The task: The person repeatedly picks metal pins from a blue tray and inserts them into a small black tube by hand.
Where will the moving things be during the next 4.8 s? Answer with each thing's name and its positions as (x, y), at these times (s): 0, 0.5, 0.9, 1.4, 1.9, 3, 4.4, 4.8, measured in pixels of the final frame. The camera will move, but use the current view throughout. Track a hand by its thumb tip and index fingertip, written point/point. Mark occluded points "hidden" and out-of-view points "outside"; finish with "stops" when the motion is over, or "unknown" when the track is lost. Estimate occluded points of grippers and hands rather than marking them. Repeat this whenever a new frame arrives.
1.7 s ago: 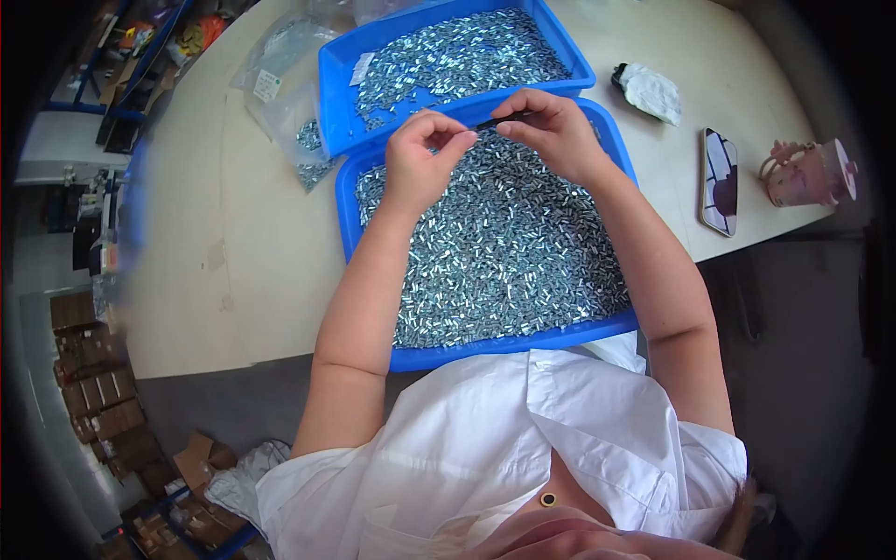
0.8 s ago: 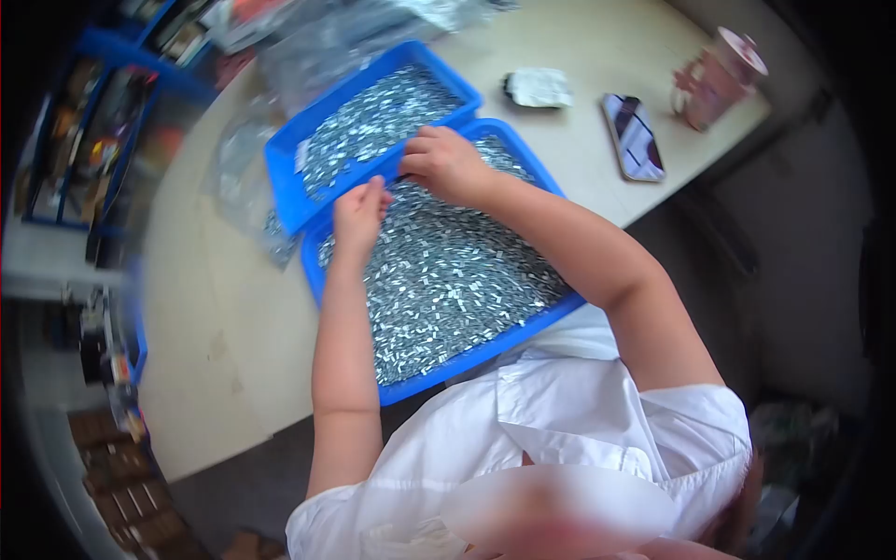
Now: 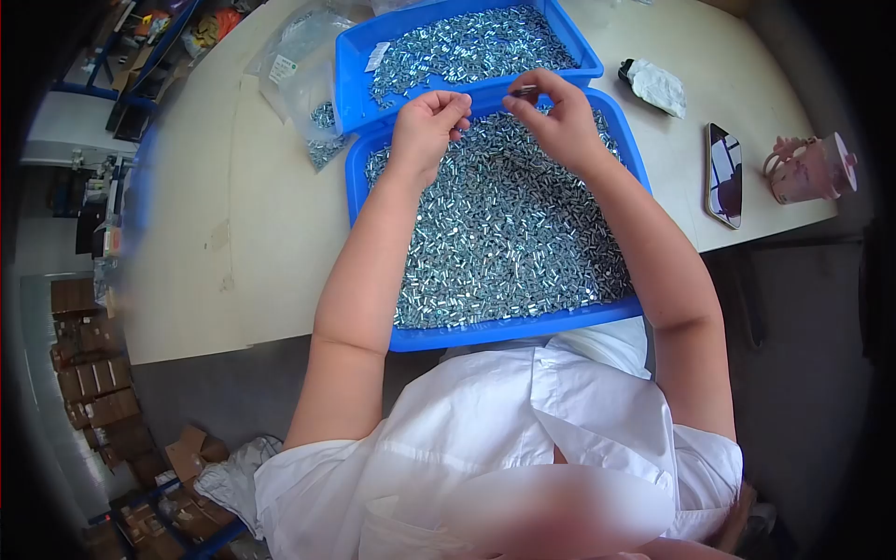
small black tube: (524, 91) (504, 97) (502, 96) (505, 96) (502, 102) (505, 100) (518, 88) (517, 92)
right hand: (507, 105)/(511, 95) (502, 103)/(503, 93) (503, 104)/(503, 91) (506, 104)/(506, 91) (505, 99)/(508, 108) (510, 93)/(514, 107) (521, 86)/(523, 89) (518, 91)/(520, 93)

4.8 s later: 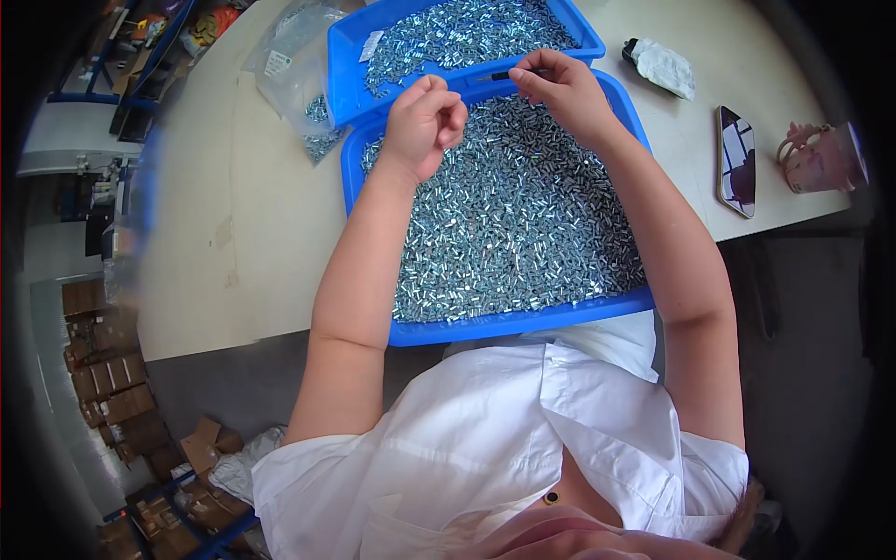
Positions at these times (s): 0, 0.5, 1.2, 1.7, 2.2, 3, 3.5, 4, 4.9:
small black tube: (511, 76) (495, 92) (493, 104) (491, 103) (494, 93) (506, 94) (500, 78) (498, 76) (501, 84)
left hand: (455, 92)/(447, 93) (476, 109)/(467, 106) (471, 116)/(462, 113) (477, 118)/(468, 112) (478, 98)/(468, 91) (473, 95)/(465, 92) (470, 87)/(472, 87) (461, 82)/(467, 86) (474, 96)/(469, 88)
right hand: (512, 74)/(515, 76) (499, 92)/(504, 90) (491, 111)/(499, 105) (499, 104)/(505, 104) (497, 84)/(509, 99) (499, 101)/(497, 91) (505, 76)/(500, 70) (503, 78)/(497, 67) (505, 67)/(505, 86)

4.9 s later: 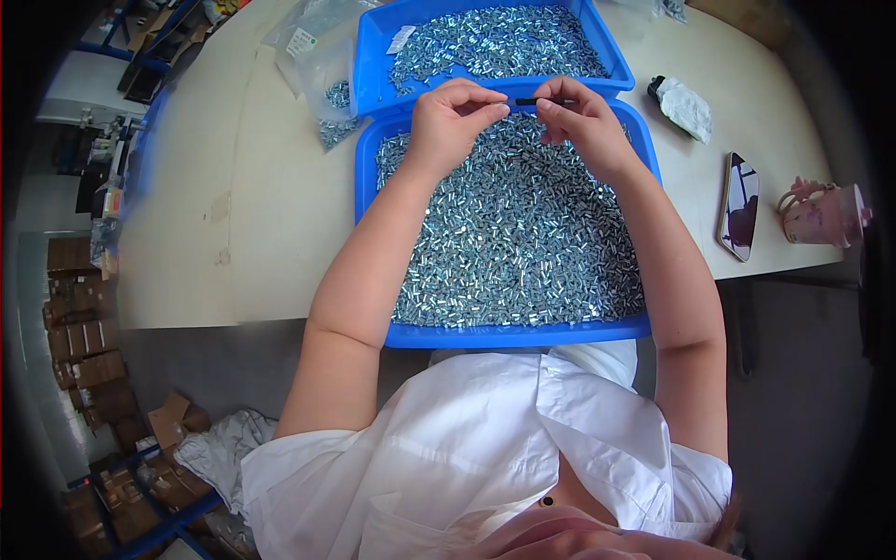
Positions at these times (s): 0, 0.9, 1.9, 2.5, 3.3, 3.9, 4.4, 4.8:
small black tube: (536, 102) (535, 101) (535, 102) (535, 106) (536, 105) (538, 104) (621, 60) (613, 59)
left hand: (507, 110)/(504, 101) (507, 107)/(503, 101) (511, 111)/(507, 103) (513, 107)/(508, 104) (515, 113)/(499, 79) (515, 109)/(509, 110) (539, 87)/(529, 63) (583, 78)/(586, 65)
right hand: (544, 87)/(540, 105) (541, 85)/(540, 117) (544, 86)/(541, 110) (544, 90)/(548, 115) (545, 91)/(549, 115) (544, 92)/(548, 112) (622, 59)/(612, 64) (618, 63)/(613, 66)

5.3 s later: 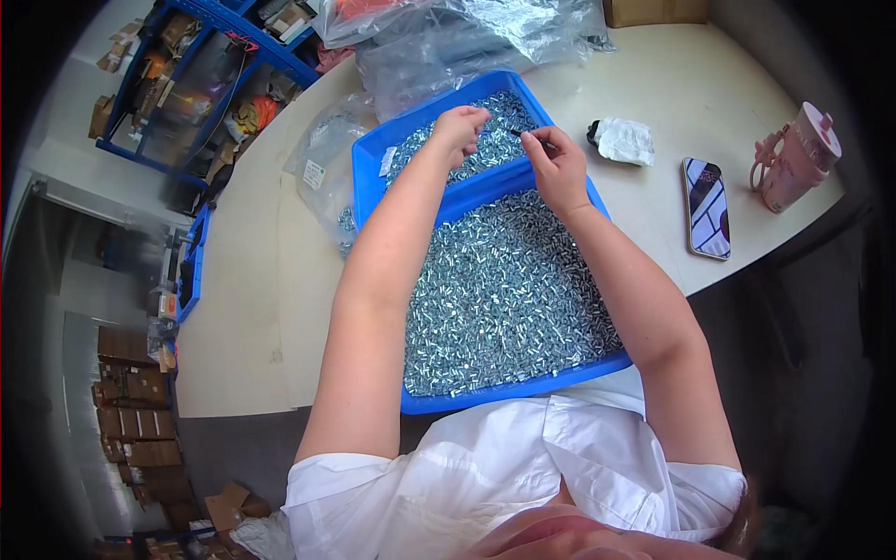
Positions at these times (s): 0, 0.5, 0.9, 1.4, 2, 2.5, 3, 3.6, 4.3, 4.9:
small black tube: (526, 136) (511, 149) (483, 180) (468, 193) (469, 206) (468, 207) (477, 200) (475, 204) (476, 207) (476, 212)
left hand: (488, 112)/(487, 118) (374, 181)/(381, 190) (396, 201)/(403, 210) (431, 204)/(438, 204) (462, 222)/(448, 219) (463, 223)/(446, 223) (427, 203)/(447, 207) (449, 206)/(455, 211) (455, 213)/(455, 213) (460, 216)/(459, 219)
right hand: (524, 137)/(527, 143) (511, 149)/(514, 154) (483, 181)/(489, 184) (468, 196)/(471, 193) (471, 206)/(475, 208) (470, 186)/(482, 210) (475, 184)/(489, 209) (472, 192)/(489, 214) (475, 207)/(484, 217) (475, 223)/(484, 225)

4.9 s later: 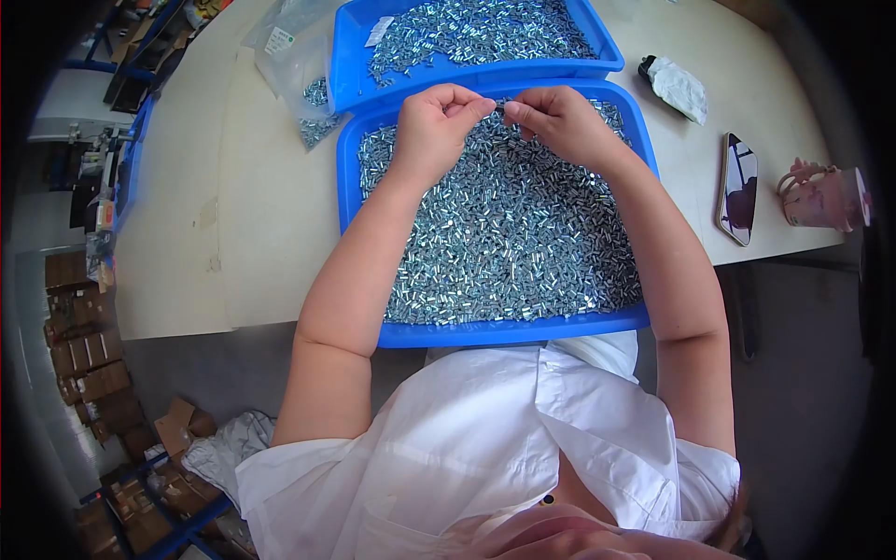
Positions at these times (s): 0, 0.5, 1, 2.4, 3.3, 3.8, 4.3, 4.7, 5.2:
small black tube: (508, 105) (513, 105) (525, 104) (530, 107) (517, 94) (517, 91) (537, 68) (533, 73) (529, 76)
left hand: (491, 104)/(486, 107) (494, 108)/(487, 111) (492, 102)/(489, 113) (493, 106)/(497, 131) (494, 110)/(487, 98) (494, 105)/(485, 101) (499, 177)/(505, 151) outside/(331, 551) outside/(240, 548)
right hand: (507, 117)/(513, 123) (511, 110)/(511, 111) (517, 115)/(515, 102) (527, 109)/(525, 99) (520, 85)/(527, 97) (523, 77)/(529, 100) (542, 68)/(542, 73) (537, 73)/(538, 78) (534, 76)/(535, 79)

